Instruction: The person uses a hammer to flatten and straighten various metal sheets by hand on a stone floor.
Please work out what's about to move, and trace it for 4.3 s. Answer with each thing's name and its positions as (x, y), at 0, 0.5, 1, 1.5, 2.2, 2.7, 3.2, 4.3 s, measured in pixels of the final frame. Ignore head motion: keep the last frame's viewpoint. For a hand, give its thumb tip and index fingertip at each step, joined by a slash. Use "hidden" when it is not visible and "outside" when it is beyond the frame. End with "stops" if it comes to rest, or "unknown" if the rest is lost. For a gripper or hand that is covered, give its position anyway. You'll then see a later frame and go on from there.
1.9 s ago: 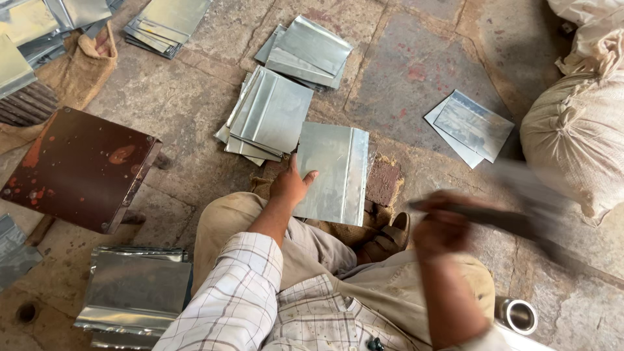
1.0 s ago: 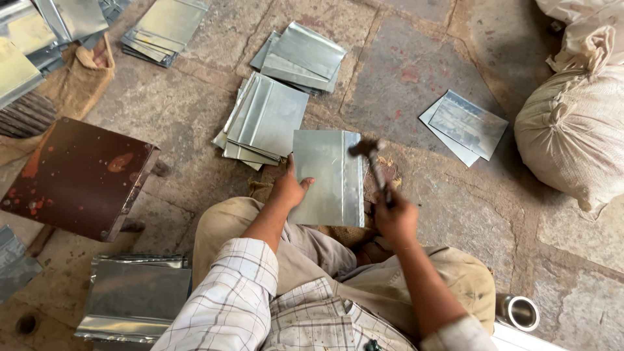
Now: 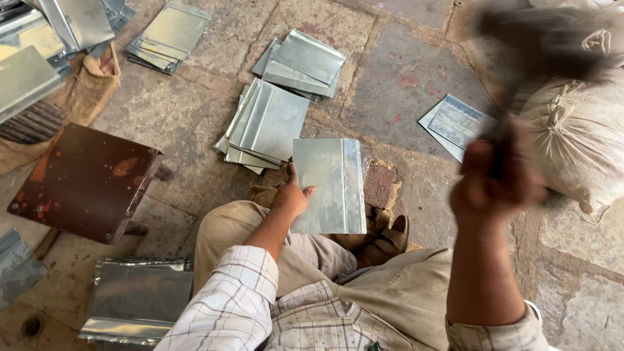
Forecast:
hammer: (512, 107) (393, 145) (396, 166) (539, 141) (553, 142) (405, 114) (366, 162) (360, 161)
right hand: (478, 151)/(487, 135) (395, 174)/(401, 171) (396, 178)/(402, 169) (474, 150)/(481, 145) (468, 156)/(487, 145) (411, 154)/(421, 140) (381, 185)/(383, 169) (378, 181)/(379, 163)

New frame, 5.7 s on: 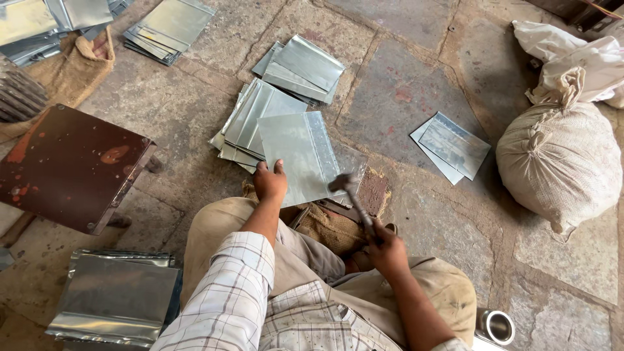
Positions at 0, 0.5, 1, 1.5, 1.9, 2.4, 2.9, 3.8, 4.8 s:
hammer: (358, 207) (383, 226) (372, 224) (374, 226) (377, 230) (379, 230) (377, 232) (378, 228) (386, 289)
creased galvanized metal sheet: (299, 158) (302, 159) (447, 106) (440, 136) stops
creased galvanized metal sheet: (273, 105) (273, 105) (273, 105) (273, 105) (273, 105) (273, 105) (273, 105) (275, 119) (335, 253)
left hand: (281, 160)/(269, 165) (274, 162)/(278, 169) (400, 150)/(395, 144) (264, 150)/(266, 153) (239, 153)/(245, 163) (253, 158)/(228, 148) (249, 158)/(232, 161) (248, 126)/(247, 128) (298, 164)/(294, 161)
right hand: (372, 236)/(375, 218) (374, 245)/(378, 239) (357, 247)/(366, 237) (357, 248)/(373, 238) (365, 253)/(375, 251) (366, 249)/(372, 249) (365, 248)/(370, 247) (364, 243)/(369, 247) (378, 244)/(400, 222)

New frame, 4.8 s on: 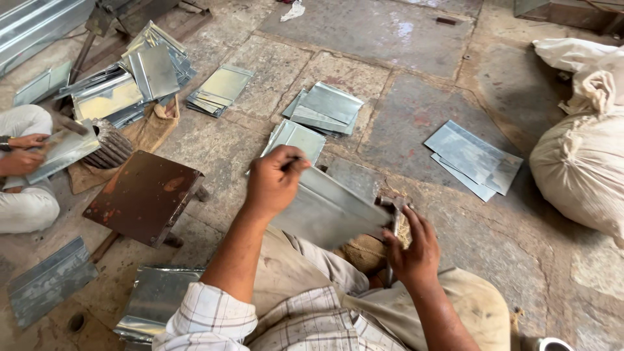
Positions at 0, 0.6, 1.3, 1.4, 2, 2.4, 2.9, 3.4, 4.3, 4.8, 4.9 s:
hammer: (392, 222) (392, 222) (392, 222) (392, 222) (400, 220) (473, 205) (403, 177) (377, 211) (408, 179) (379, 217) (386, 204)
creased galvanized metal sheet: (327, 208) (373, 245) (362, 196) (344, 194) (330, 175) (332, 173) (334, 172) (333, 169) (339, 177) stops
left hand: (306, 159)/(303, 158) (391, 186)/(378, 149) (337, 208)/(336, 213) (325, 201)/(322, 206) (324, 187)/(313, 187) (325, 185)/(311, 184) stops
right hand: (387, 231)/(404, 209) (430, 258)/(430, 248) (410, 224)/(414, 216) (403, 229)/(411, 223) (402, 242)/(404, 244) (513, 222)/(498, 213) (429, 225)/(437, 229) (409, 248)/(411, 243) (435, 222)/(438, 224) (415, 251)/(417, 250) (412, 249)/(415, 244)

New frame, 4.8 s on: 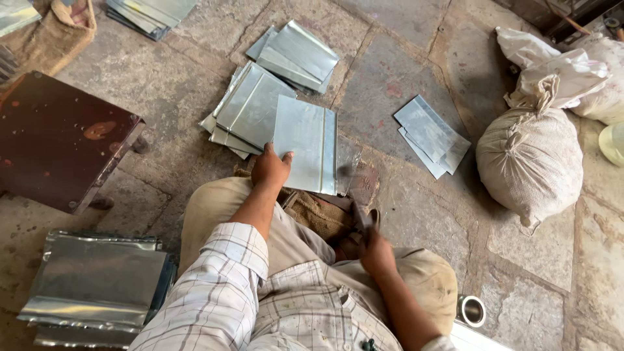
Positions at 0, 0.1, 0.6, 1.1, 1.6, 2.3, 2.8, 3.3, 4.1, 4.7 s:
hammer: (356, 207) (369, 196) (532, 279) (562, 191) (388, 191) (410, 190) (589, 275) outside outside (485, 173)
creased galvanized metal sheet: (304, 144) (305, 145) (309, 152) (308, 154) (309, 152) (307, 158) (306, 161) (306, 162) (305, 171) (305, 171)
left hand: (291, 154)/(271, 148) (292, 154)/(272, 149) (294, 158)/(274, 153) (293, 160)/(271, 152) (292, 158)/(271, 151) (289, 162)/(268, 153) (293, 164)/(267, 151) stops
right hand: (372, 234)/(373, 233) (370, 233)/(374, 229) (433, 215)/(433, 218) (499, 209)/(483, 218) (371, 223)/(374, 221) (371, 218)/(375, 217) (440, 216)/(430, 220) (479, 191)/(476, 191) (501, 193)/(499, 198) (399, 198)/(404, 198)

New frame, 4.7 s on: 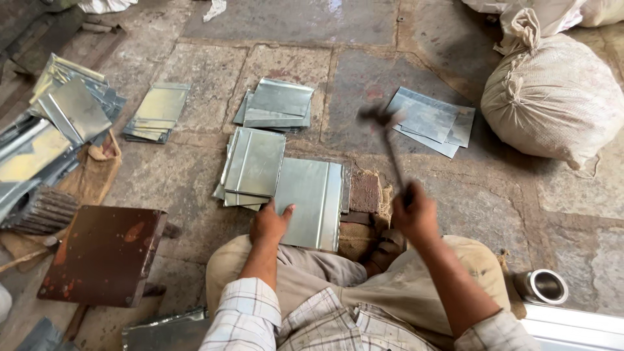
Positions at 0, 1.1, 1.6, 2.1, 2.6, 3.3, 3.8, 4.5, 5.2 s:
hammer: (392, 156) (449, 170) (424, 137) (365, 189) (378, 206) (379, 206) (510, 165) (403, 139) (459, 121)
creased galvanized metal sheet: (309, 204) (310, 203) (308, 204) (305, 204) (313, 174) (317, 193) (293, 180) stops
left hand: (295, 204)/(274, 197) (295, 207)/(273, 198) (293, 209)/(274, 203) (290, 208)/(275, 204) (288, 185)/(290, 186) (295, 200)/(281, 207) (282, 191)/(268, 198) stops
right hand: (398, 194)/(403, 192) (397, 182)/(404, 176) (410, 184)/(413, 179) (369, 217)/(377, 215) (374, 233)/(378, 236) (381, 224)/(380, 228) (472, 174)/(477, 166) (393, 170)/(397, 168) (419, 161)/(422, 155)

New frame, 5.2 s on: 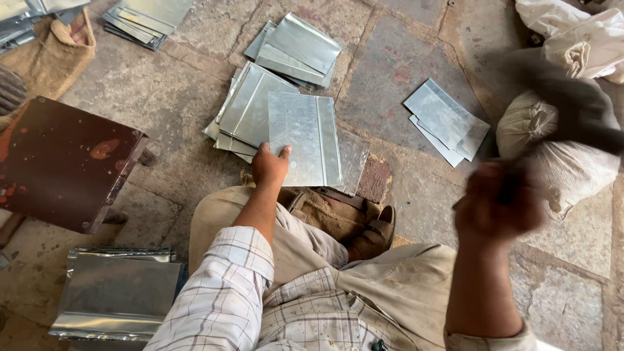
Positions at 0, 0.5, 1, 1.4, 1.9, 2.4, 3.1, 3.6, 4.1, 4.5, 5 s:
hammer: (531, 151) (366, 177) (377, 186) (512, 125) (397, 151) (361, 195) (360, 193) (541, 212) (466, 141) (357, 187) (571, 209)
creased galvanized metal sheet: (304, 139) (303, 137) (304, 138) (308, 141) (308, 142) (312, 150) (312, 149) (313, 155) (312, 154) (310, 152) (312, 163)
left hand: (290, 146)/(271, 149) (289, 147)/(269, 148) (290, 148)/(271, 149) (291, 148)/(272, 148) (292, 150)/(271, 148) (295, 152)/(273, 147) (294, 154)/(272, 148) (294, 156)/(273, 151) (293, 156)/(273, 153) (292, 158)/(270, 148) (293, 164)/(271, 153)
right hand: (466, 175)/(469, 169) (373, 201)/(383, 181) (371, 198)/(374, 193) (478, 169)/(485, 156) (398, 180)/(402, 179) (360, 210)/(369, 197) (371, 205)/(375, 196) (475, 203)/(484, 204) (445, 176)/(446, 174) (367, 206)/(373, 203) (496, 202)/(501, 184)

